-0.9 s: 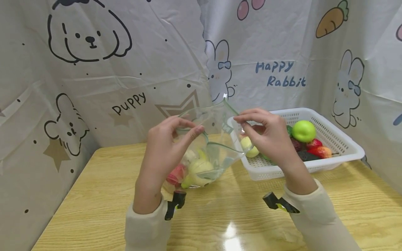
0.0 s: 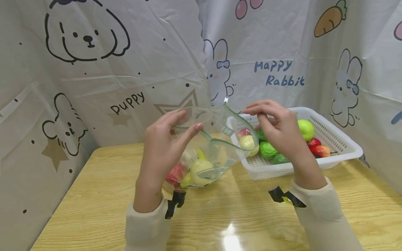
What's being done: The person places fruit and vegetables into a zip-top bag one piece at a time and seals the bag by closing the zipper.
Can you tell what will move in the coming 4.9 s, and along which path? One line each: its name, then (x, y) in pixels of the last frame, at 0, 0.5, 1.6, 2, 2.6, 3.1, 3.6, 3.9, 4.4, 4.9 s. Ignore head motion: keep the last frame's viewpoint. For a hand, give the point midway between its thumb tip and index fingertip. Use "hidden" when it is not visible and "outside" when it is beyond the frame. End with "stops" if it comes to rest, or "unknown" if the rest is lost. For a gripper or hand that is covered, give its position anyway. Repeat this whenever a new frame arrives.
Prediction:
pale yellow pear: (249, 145) (249, 145) (249, 145) (247, 146) (246, 149) (246, 148) (249, 155) stops
left hand: (192, 120) (189, 118) (185, 111) stops
right hand: (245, 114) (251, 113) (244, 129) (238, 145) (236, 149) (239, 150) (240, 153) (240, 153) (242, 158) (241, 154)

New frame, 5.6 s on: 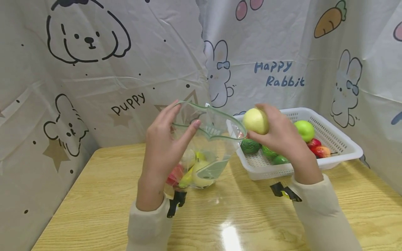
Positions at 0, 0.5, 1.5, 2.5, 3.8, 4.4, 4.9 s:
pale yellow pear: (256, 121) (254, 109) (229, 129) (229, 128) (227, 131) (228, 136) (208, 169)
right hand: (246, 120) (247, 107) (223, 127) (220, 127) (221, 129) (224, 122) (222, 123)

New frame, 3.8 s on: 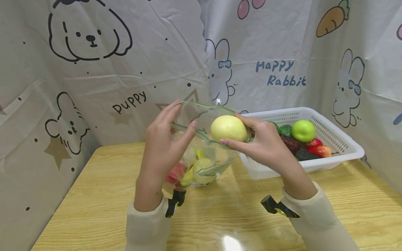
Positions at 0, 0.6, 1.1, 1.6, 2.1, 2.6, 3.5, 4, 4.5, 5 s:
clear zip-top bag: hidden (202, 147) (201, 142) (178, 136) (182, 145) (182, 137) (205, 146) (203, 145) (206, 146) (208, 146)
pale yellow pear: hidden (204, 170) (200, 166) (188, 152) (187, 150) (185, 149) (198, 154) (196, 155) (199, 155) (201, 157)
pale yellow pear: (229, 130) (229, 135) (209, 168) (187, 166) (194, 179) (192, 170) (203, 174) (201, 176) (204, 176) (206, 176)
small green cabbage: (271, 150) (271, 150) (271, 150) (271, 150) (271, 150) (271, 150) (271, 150) (269, 150) (267, 151) (265, 131)
right hand: (222, 128) (225, 121) (223, 122) (195, 95) (190, 93) (196, 88) (233, 118) (256, 142) (256, 148) (254, 126)

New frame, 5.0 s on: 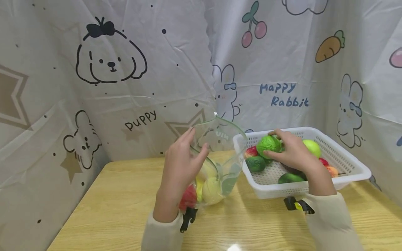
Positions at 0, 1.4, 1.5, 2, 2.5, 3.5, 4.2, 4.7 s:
small green cabbage: (269, 147) (226, 139) (226, 139) (196, 180) (196, 180) (201, 179) stops
glossy green lime: (291, 179) (291, 179) (291, 179) (291, 179) (291, 179) (291, 179) (279, 176) (274, 173)
right hand: (259, 143) (224, 140) (224, 140) (222, 144) (226, 142) (269, 164) (263, 173) (262, 173)

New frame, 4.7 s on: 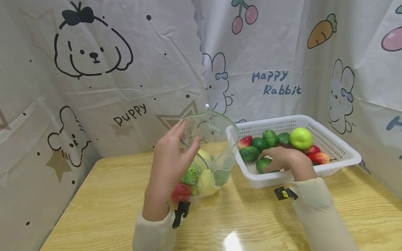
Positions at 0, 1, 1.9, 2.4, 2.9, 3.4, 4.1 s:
glossy green lime: (266, 165) (265, 155) (242, 116) (226, 129) (224, 132) (224, 133) (212, 153)
right hand: (255, 164) (254, 154) (237, 119) (223, 130) (220, 133) stops

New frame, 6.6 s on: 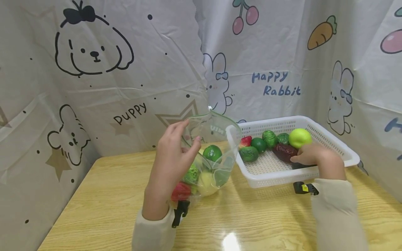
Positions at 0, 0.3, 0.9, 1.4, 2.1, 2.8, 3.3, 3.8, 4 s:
black avocado: (301, 165) (292, 166) (275, 165) (273, 164) (271, 163) (259, 134) (233, 125) (218, 136) (214, 138)
right hand: (286, 162) (277, 166) (261, 167) (260, 166) (258, 165) (249, 134) (228, 127) (214, 137) (211, 139)

